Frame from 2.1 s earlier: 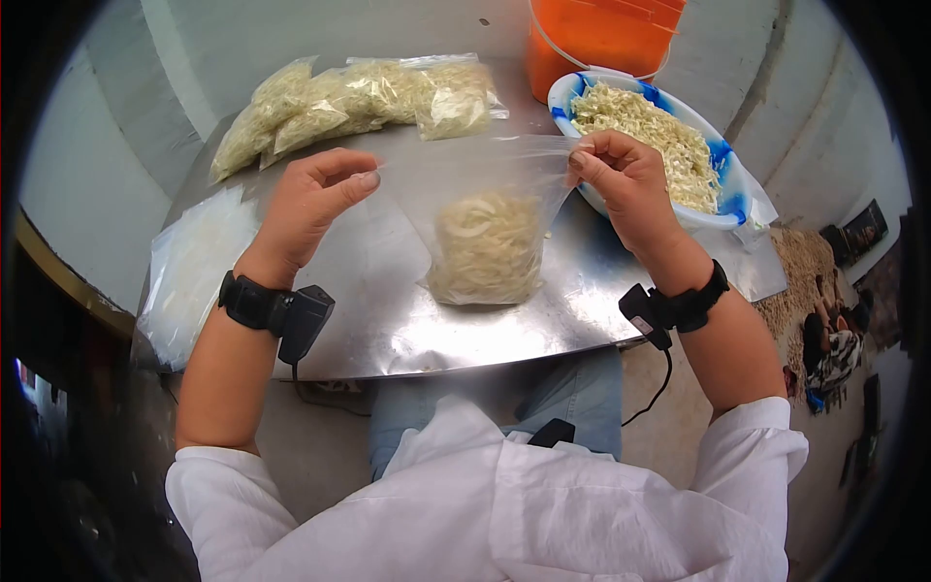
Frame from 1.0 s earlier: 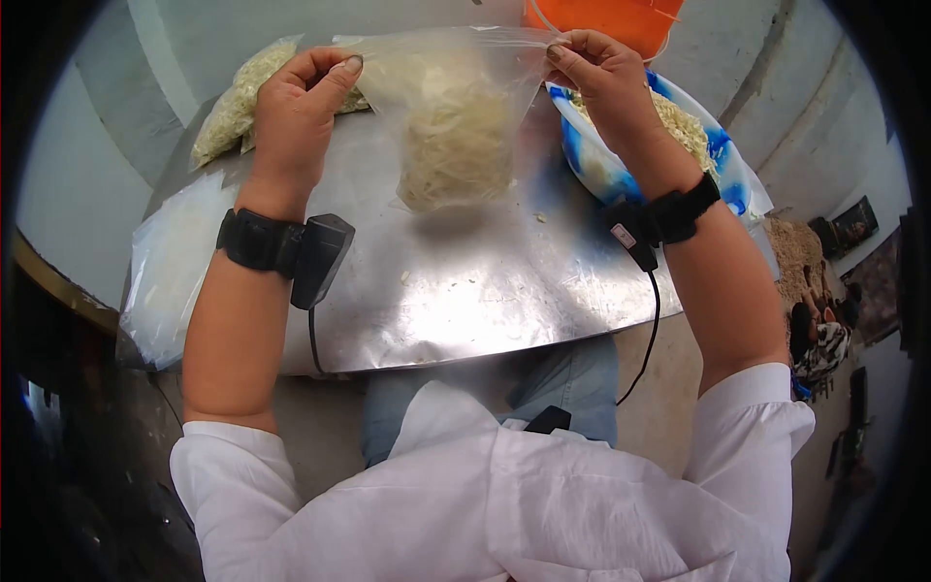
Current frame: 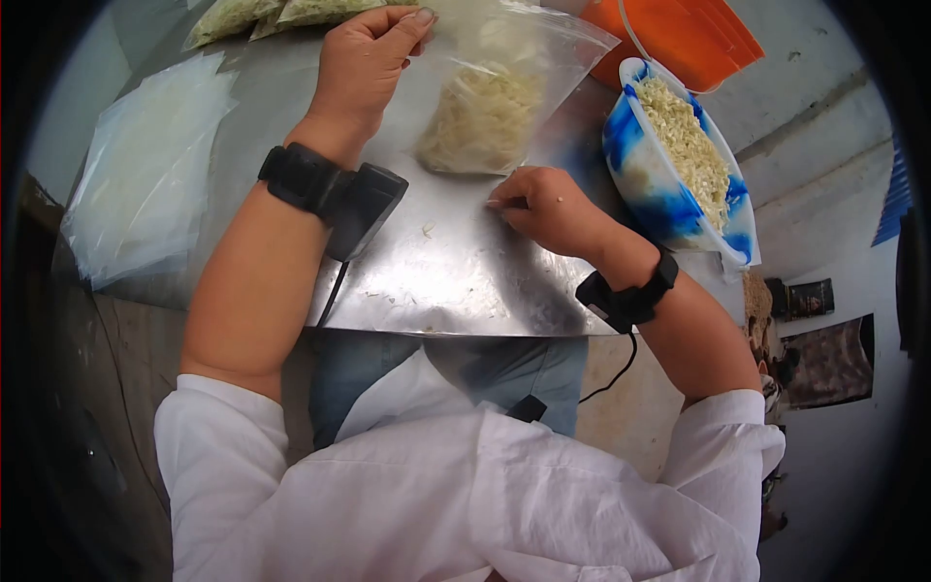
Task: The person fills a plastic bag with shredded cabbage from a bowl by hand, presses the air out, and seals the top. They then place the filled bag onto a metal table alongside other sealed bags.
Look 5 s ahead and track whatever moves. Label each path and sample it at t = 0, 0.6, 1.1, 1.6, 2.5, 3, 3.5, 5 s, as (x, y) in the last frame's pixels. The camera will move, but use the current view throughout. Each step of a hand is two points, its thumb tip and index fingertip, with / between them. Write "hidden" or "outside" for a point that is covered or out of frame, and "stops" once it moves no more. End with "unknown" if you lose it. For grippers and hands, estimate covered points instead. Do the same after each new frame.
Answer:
left hand: (420, 18)/(429, 23) (425, 23)/(434, 24) (438, 31)/(441, 28) stops
right hand: (510, 213)/(498, 205) (455, 236)/(447, 229) (467, 247)/(464, 240) (712, 146)/(710, 133) (481, 256)/(480, 252) (525, 251)/(523, 248) (546, 241)/(539, 235) (721, 167)/(715, 158)

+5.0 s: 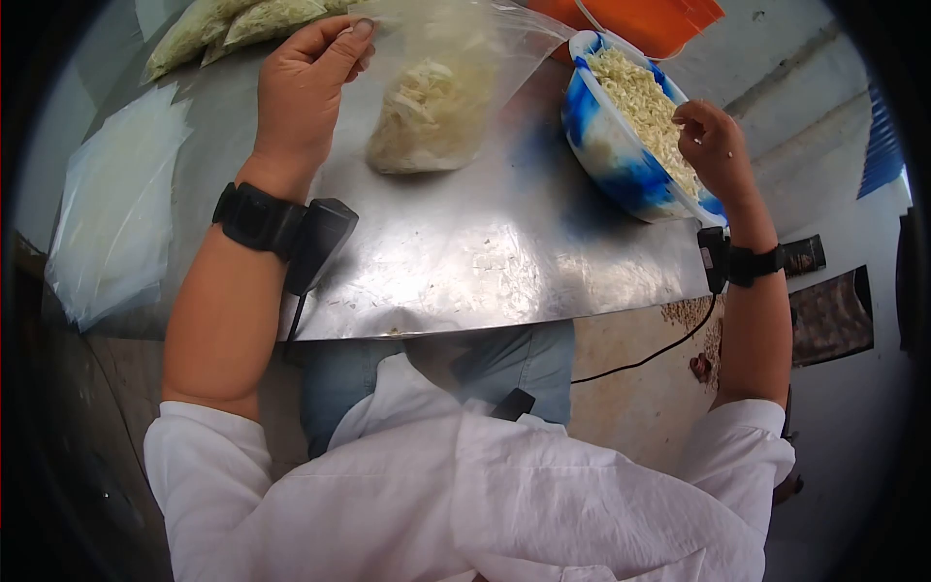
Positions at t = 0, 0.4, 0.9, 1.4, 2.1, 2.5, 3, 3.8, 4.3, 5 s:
clear zip bag of shredded cabbage: (435, 95) (405, 110) (386, 115) (396, 111) (426, 106) (440, 116) (431, 109) (419, 111) (424, 113) (427, 118)
left hand: (364, 31)/(375, 27) (328, 19)/(345, 11) (332, 19)/(346, 8) (360, 33)/(380, 31) (356, 31)/(374, 26) (392, 42)/(406, 34) (353, 23)/(365, 10) (365, 24)/(371, 23) (376, 19)/(380, 17) (393, 38)/(396, 35)
right hand: (685, 128)/(678, 119) (609, 159)/(601, 153) (498, 239)/(500, 234) (489, 178)/(492, 176) (655, 108)/(657, 109) (693, 139)/(681, 127) (532, 15)/outside (412, 23)/(414, 13) (451, 33)/(453, 27) (509, 46)/(511, 42)

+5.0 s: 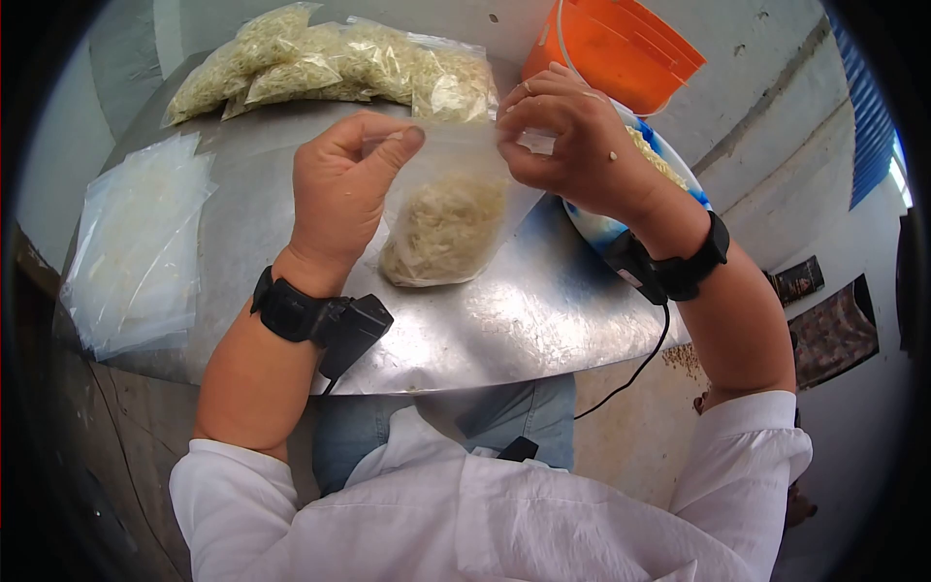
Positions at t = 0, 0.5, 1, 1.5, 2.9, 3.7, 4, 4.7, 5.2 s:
clear zip bag of shredded cabbage: (445, 211) (454, 210) (459, 208) stops
left hand: (417, 140)/(418, 134) (414, 136)/(413, 132) (406, 134)/(406, 130) (401, 125)/(421, 126) (432, 162)/(437, 127) (441, 165)/(447, 151) (443, 164)/(449, 153) (436, 160)/(438, 143) (441, 172)/(443, 154)
right hand: (513, 144)/(514, 140) (564, 156)/(567, 152) (581, 161)/(586, 159) (563, 131)/(557, 106) (655, 158)/(641, 134) (557, 151)/(554, 147) (567, 149)/(562, 145) (620, 128)/(611, 110) (543, 157)/(535, 154)

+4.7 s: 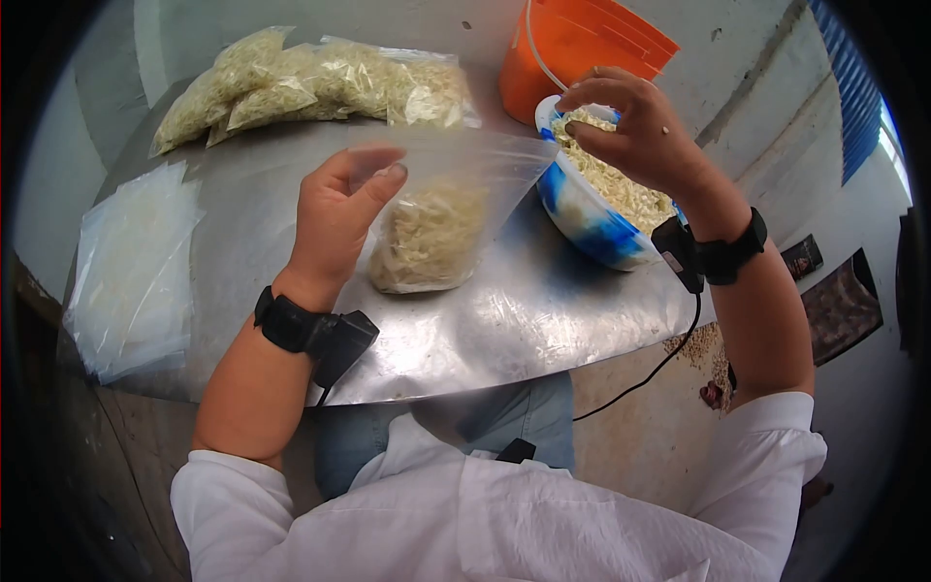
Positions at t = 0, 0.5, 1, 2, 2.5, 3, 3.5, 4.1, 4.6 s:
clear zip bag of shredded cabbage: (433, 215) (431, 218) (441, 224) (457, 231) (461, 233) (461, 234) (459, 229) (455, 231) (449, 229)
left hand: (398, 174)/(400, 157) (405, 184)/(407, 167) (409, 190)/(415, 177) (415, 191)/(418, 185) (418, 195)/(420, 187) (416, 194)/(419, 183) (403, 183)/(408, 175) (381, 170)/(392, 157) (373, 164)/(384, 155)
right hand: (579, 122)/(570, 105) (504, 160)/(498, 158) (498, 163)/(500, 154) (517, 152)/(515, 143) (535, 152)/(526, 144) (531, 160)/(524, 146) (665, 122)/(652, 121) (582, 164)/(585, 148) (538, 167)/(538, 163)

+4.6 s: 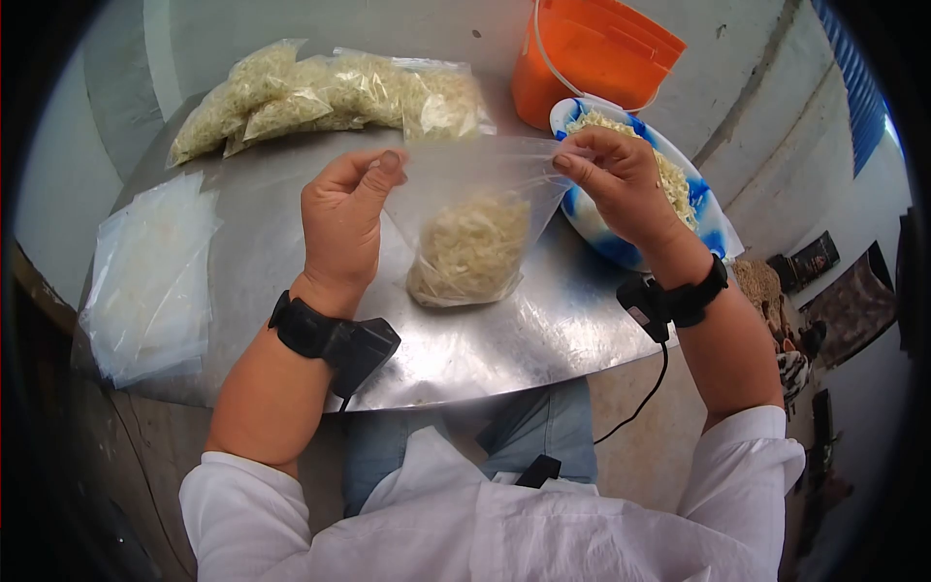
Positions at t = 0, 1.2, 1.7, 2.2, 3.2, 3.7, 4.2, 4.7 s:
clear zip bag of shredded cabbage: (468, 230) (440, 224) (421, 209) (375, 217) (370, 208) (311, 40) (309, 66) (291, 74)
left hand: (390, 164)/(401, 156) (382, 208)/(384, 162) (401, 260)/(418, 209) (296, 200)/(325, 197) (376, 237)/(368, 182) (344, 32)/(324, 15) (355, 63)/(322, 35) (369, 108)/(374, 91)
right hand: (556, 164)/(555, 161) (623, 246)/(606, 265) (660, 292)/(643, 294) (670, 295)/(650, 298) (674, 297)/(657, 302) (674, 298)/(657, 303) (673, 291)/(653, 300) (669, 293)/(650, 300)

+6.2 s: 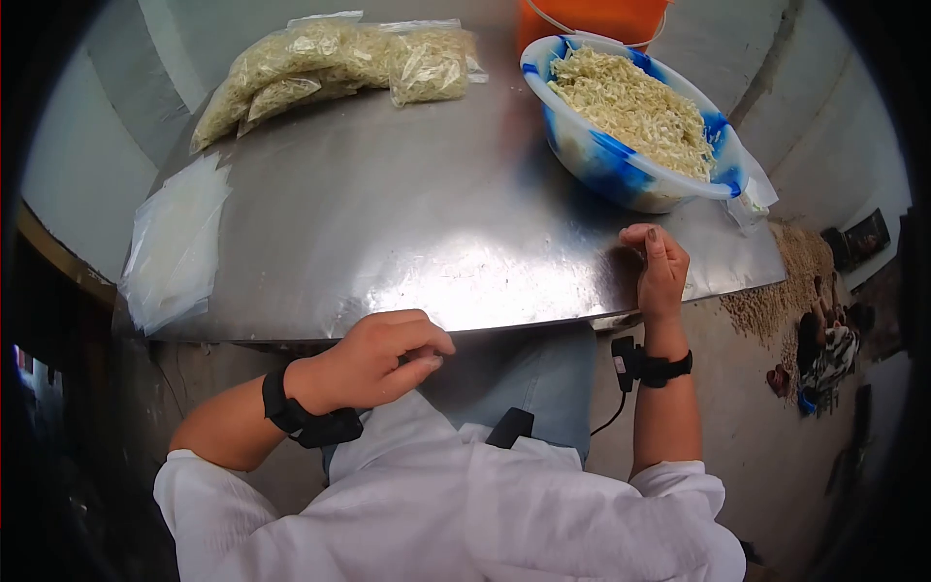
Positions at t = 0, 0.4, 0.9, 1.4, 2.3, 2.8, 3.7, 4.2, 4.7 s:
empty clear zip bag: (177, 240) (177, 240) (177, 240) (184, 230) (424, 158) (409, 167) (403, 185) (422, 194) (402, 179)
left hand: (427, 360)/(444, 356) (405, 365)/(422, 361) (186, 222)/(185, 219) (169, 242)/(166, 244) (326, 125)/(347, 142) (457, 163)/(458, 157) (459, 175)/(462, 187) (461, 178)/(448, 188) (445, 177)/(431, 179)
right hand: (652, 229)/(629, 238) (654, 230)/(630, 237) (654, 232)/(634, 238) (654, 232)/(632, 240) (546, 209)/(533, 164) (495, 171)/(501, 168) (458, 195)/(464, 178) (502, 182)/(505, 175) (487, 191)/(467, 172)

